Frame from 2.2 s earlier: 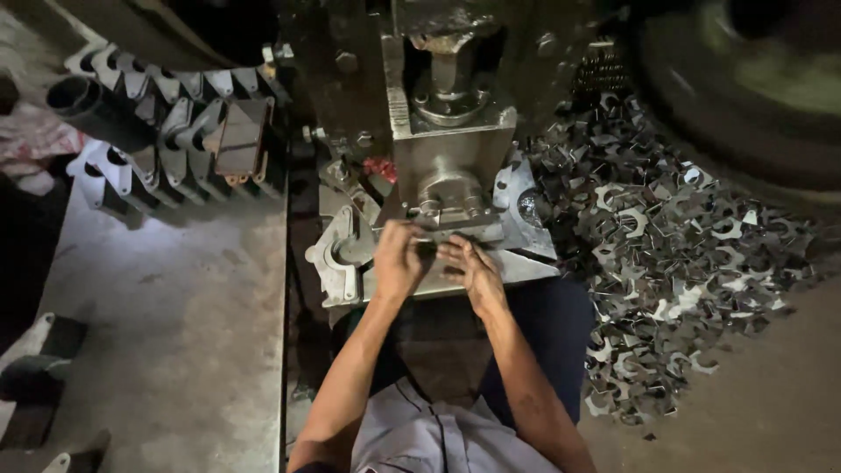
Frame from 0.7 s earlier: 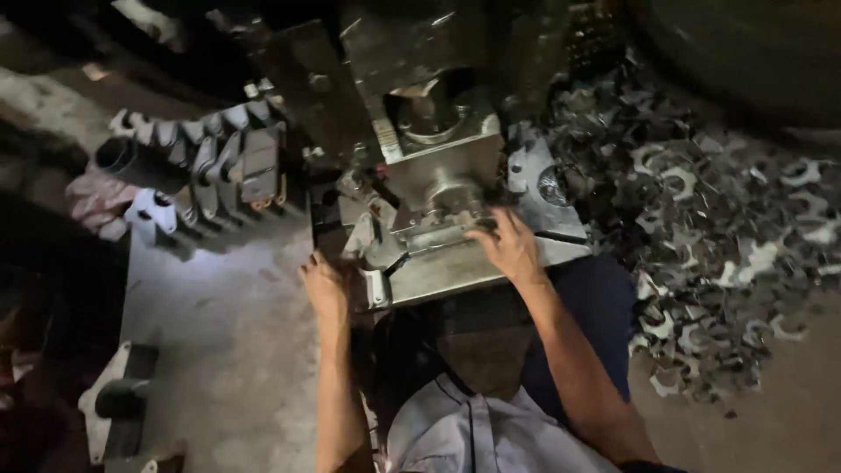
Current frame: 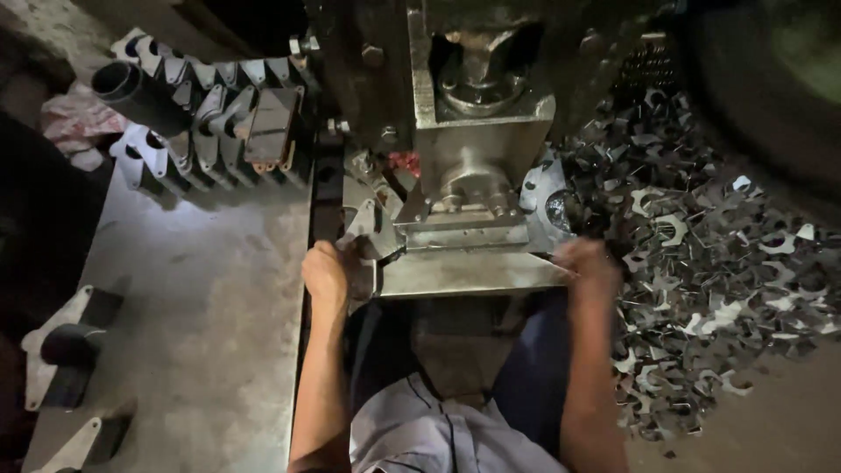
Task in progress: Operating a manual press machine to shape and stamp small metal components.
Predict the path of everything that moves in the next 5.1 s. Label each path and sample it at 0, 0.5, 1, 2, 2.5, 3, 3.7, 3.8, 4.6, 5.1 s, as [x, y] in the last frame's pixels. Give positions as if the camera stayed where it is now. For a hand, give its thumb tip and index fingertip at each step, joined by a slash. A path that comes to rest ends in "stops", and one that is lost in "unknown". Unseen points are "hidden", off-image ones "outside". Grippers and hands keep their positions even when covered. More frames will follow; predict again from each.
gray notched metal plate: [352, 260] [431, 269] [433, 239] [440, 248] [479, 242] [485, 234] [521, 243] [610, 195] hidden hidden
gray notched metal plate: hidden [352, 248] [352, 248] [352, 248] [352, 248] [352, 248] [349, 244] [347, 249] [432, 250] [431, 246]
left hand: [337, 241]/[331, 251] [420, 252]/[413, 270] [434, 263]/[430, 270] [432, 240]/[439, 240] [458, 273]/[460, 264] [453, 271]/[456, 262] [345, 238]/[336, 248] [334, 236]/[338, 251] [425, 264]/[422, 268] [427, 270]/[425, 271]
right hand: [585, 244]/[567, 249] [454, 286]/[437, 299] [457, 261]/[449, 277] [491, 266]/[476, 265] [478, 258]/[469, 252] [479, 250]/[478, 240] [540, 236]/[538, 230] [603, 226]/[592, 224] [453, 263]/[445, 277] [451, 258]/[445, 274]

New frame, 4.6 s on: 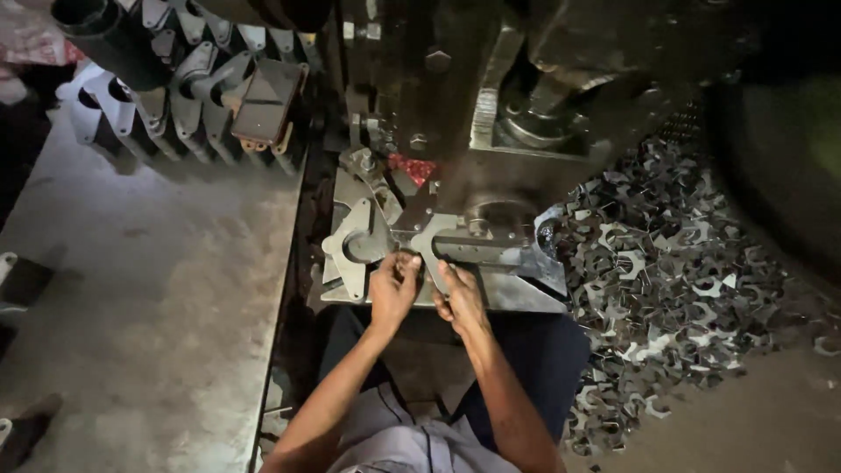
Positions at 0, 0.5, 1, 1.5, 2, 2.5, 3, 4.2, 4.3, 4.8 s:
gray notched metal plate: [424, 243] [424, 239] [453, 240] [456, 238] [462, 244] [484, 223] hidden hidden hidden hidden
gray notched metal plate: [335, 247] [335, 247] [335, 247] [335, 247] [335, 247] [339, 215] [384, 246] [422, 235] [455, 231] [438, 247]
left hand: [416, 256]/[411, 260] [415, 262]/[412, 263] [435, 251]/[437, 232] [438, 250]/[440, 253] [443, 259]/[447, 261] [335, 212]/[315, 210] [381, 234]/[369, 233] [417, 257]/[414, 257] [418, 264]/[415, 254] [423, 229]/[423, 237]
right hand: [443, 260]/[432, 273] [442, 254]/[432, 269] [480, 253]/[459, 249] [462, 265]/[453, 264] [471, 257]/[462, 244] [489, 230]/[491, 225] [549, 258]/[521, 255] [447, 244]/[433, 259] [465, 243]/[438, 261] [497, 257]/[474, 244]

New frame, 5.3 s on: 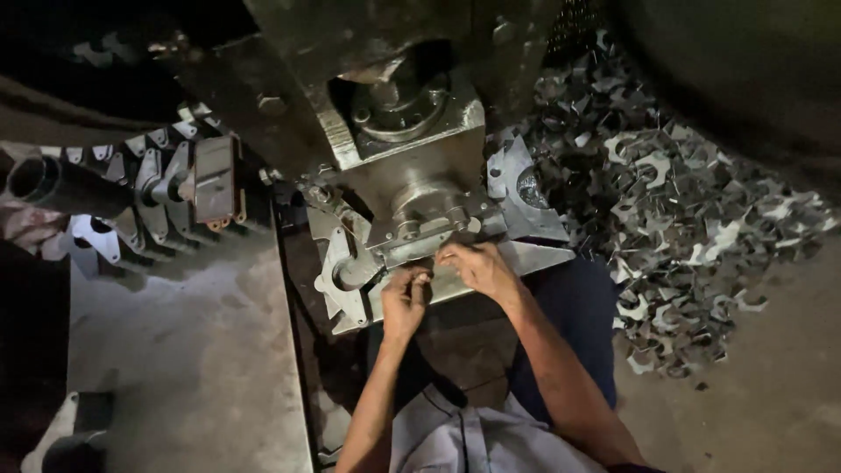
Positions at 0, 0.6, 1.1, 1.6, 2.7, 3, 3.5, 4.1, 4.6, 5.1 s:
gray notched metal plate: [442, 247] [450, 227] [609, 130] hidden hidden hidden hidden hidden hidden hidden
gray notched metal plate: [327, 280] [329, 274] [317, 283] [328, 293] [396, 273] [405, 269] [411, 279] [441, 256] [445, 245] [451, 239]
left hand: [420, 276]/[425, 273] [324, 265]/[306, 272] [315, 282]/[310, 295] [319, 286]/[315, 297] [401, 288]/[400, 294] [408, 293]/[395, 283] [403, 265]/[404, 261] [427, 273]/[427, 275] [428, 274]/[428, 274] [418, 274]/[419, 273]
right hand: [458, 260]/[441, 255] [459, 233]/[470, 209] [574, 195]/[553, 201] [447, 299]/[441, 305] [431, 275]/[430, 292] [452, 258]/[424, 287] [467, 270]/[450, 265] [459, 285]/[442, 285] [469, 258]/[444, 247] [466, 256]/[446, 246]

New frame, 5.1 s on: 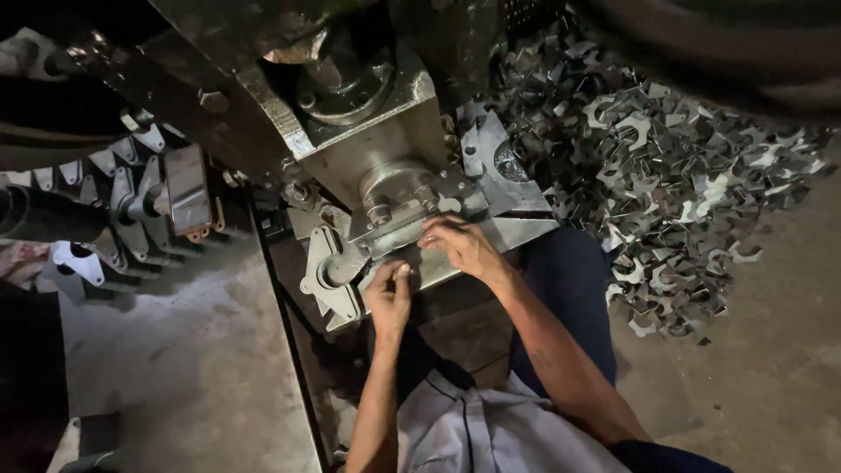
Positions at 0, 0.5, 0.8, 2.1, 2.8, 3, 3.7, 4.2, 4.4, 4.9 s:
gray notched metal plate: [427, 226] [414, 222] [417, 242] hidden hidden hidden hidden hidden hidden hidden
gray notched metal plate: [314, 280] [310, 280] [315, 290] [327, 297] [401, 270] [400, 260] [400, 251] [404, 273] [405, 256] [418, 248]
left hand: [402, 266]/[404, 265] [310, 288]/[291, 304] [304, 292]/[298, 305] [311, 299]/[302, 307] [389, 272]/[390, 282] [396, 265]/[398, 281] [396, 286]/[384, 281] [391, 270]/[392, 269] [396, 268]/[398, 257] [409, 279]/[411, 273]
right hand: [447, 241]/[425, 234] [423, 237]/[433, 213] [429, 256]/[428, 246] [459, 285]/[453, 285] [423, 296]/[413, 312] [423, 276]/[424, 293] [446, 234]/[409, 268] [457, 254]/[432, 254] [427, 281]/[418, 284] [442, 261]/[419, 258]

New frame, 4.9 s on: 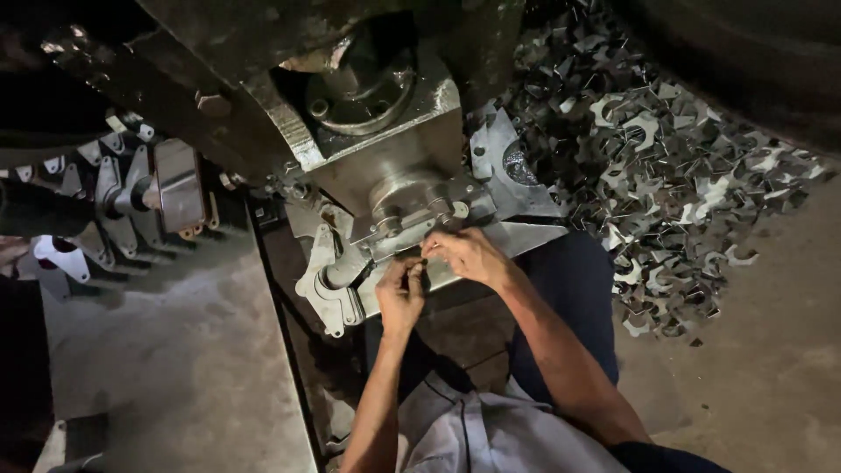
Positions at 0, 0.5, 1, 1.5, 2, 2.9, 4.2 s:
gray notched metal plate: [427, 235] [430, 222] [475, 219] hidden hidden hidden hidden
gray notched metal plate: [310, 285] [313, 269] [319, 267] [407, 259] [403, 247] [402, 259] [428, 213]
gray notched metal plate: hidden hidden hidden [305, 292] [305, 292] [305, 292] [342, 241]
left hand: [416, 265]/[419, 259] [299, 269]/[294, 277] [320, 269]/[302, 280] [403, 255]/[402, 268] [407, 273]/[403, 276] [396, 250]/[397, 250] [334, 248]/[314, 255]
right hand: [452, 249]/[428, 245] [428, 236]/[435, 197] [499, 198]/[490, 197] [434, 269]/[426, 280] [429, 253]/[429, 271] [463, 253]/[443, 250] [434, 220]/[447, 190]

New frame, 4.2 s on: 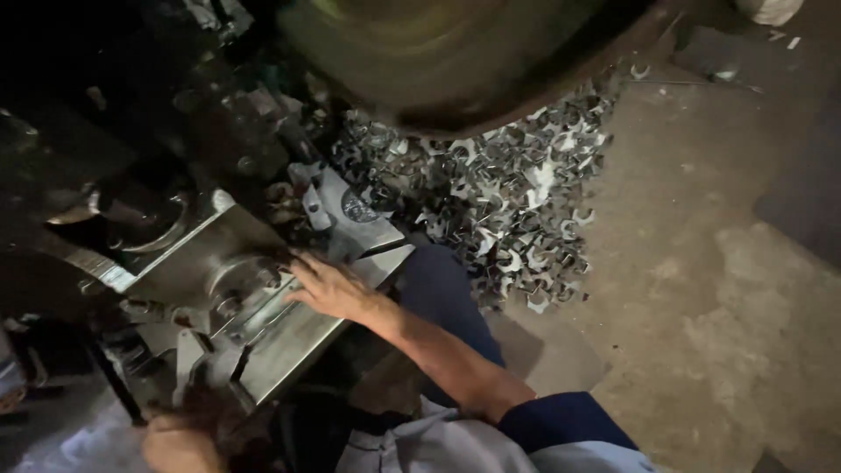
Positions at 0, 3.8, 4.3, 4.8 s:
gray notched metal plate: [188, 374] [242, 367] [232, 387] [252, 377]
right hand: [285, 300]/[281, 267] [283, 393]/[297, 405] [284, 407]/[293, 421] [302, 389]/[306, 400]

